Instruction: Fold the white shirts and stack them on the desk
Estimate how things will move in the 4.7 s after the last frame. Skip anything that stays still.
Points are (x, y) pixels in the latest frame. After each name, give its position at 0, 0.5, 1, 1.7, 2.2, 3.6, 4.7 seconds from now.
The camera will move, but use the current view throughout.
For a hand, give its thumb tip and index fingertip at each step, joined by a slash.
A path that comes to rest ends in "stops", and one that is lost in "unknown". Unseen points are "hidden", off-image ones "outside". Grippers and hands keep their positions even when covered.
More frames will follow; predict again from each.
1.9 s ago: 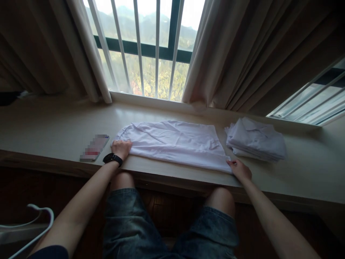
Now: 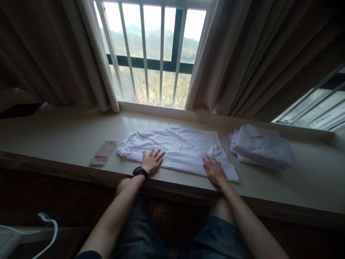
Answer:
white shirt: (178, 151) (178, 151) (172, 149) (173, 149) (173, 151) (176, 156) (175, 159)
left hand: (163, 159)/(166, 152) (158, 163)/(160, 155) (157, 162)/(160, 154) (157, 162)/(160, 154) (165, 139)/(166, 136) (161, 145)/(162, 145) (148, 139)/(150, 138)
right hand: (206, 165)/(204, 158) (218, 178)/(215, 170) (216, 150)/(220, 148) (221, 156)/(217, 152) (217, 138)/(215, 134) (232, 169)/(223, 159) (232, 173)/(227, 163)

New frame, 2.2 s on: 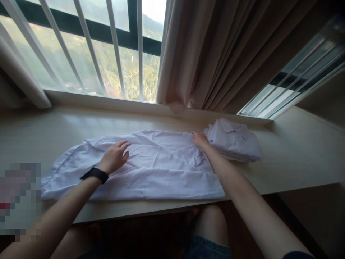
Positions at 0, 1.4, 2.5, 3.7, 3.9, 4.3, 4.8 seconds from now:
white shirt: (141, 167) (146, 177) (145, 179) (149, 176) (140, 174) stops
left hand: (128, 152)/(131, 145) (124, 160)/(126, 160) (100, 155)/(105, 151) (135, 175)/(137, 164) (136, 183)/(141, 169) (123, 188)/(130, 174) (146, 178)/(149, 165)
right hand: (194, 139)/(191, 134) (211, 173)/(202, 163) (212, 178)/(206, 167) (210, 175)/(206, 166) (203, 178)/(199, 168) (202, 179)/(198, 169) (183, 159)/(184, 152)

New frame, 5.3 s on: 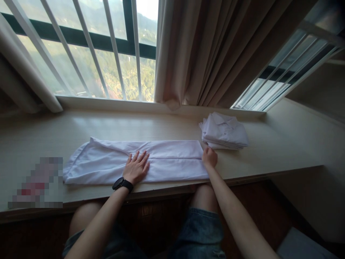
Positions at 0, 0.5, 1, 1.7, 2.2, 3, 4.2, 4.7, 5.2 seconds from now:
white shirt: (141, 161) (144, 165) (144, 166) (123, 168) (122, 165) (126, 168) (124, 169) (124, 172) (124, 172)
left hand: (149, 163)/(151, 154) (150, 168)/(151, 157) (149, 169)/(151, 157) (147, 167)/(145, 157) (127, 162)/(131, 157) (140, 156)/(136, 157) (131, 161)/(131, 154) (142, 173)/(140, 161) unknown
right hand: (207, 148)/(206, 148) (202, 158)/(207, 160) (202, 160)/(203, 163) (158, 142)/(160, 145) (134, 154)/(136, 156) (152, 173)/(152, 163) (164, 167)/(163, 159) (159, 171)/(159, 161) (142, 181)/(141, 168)

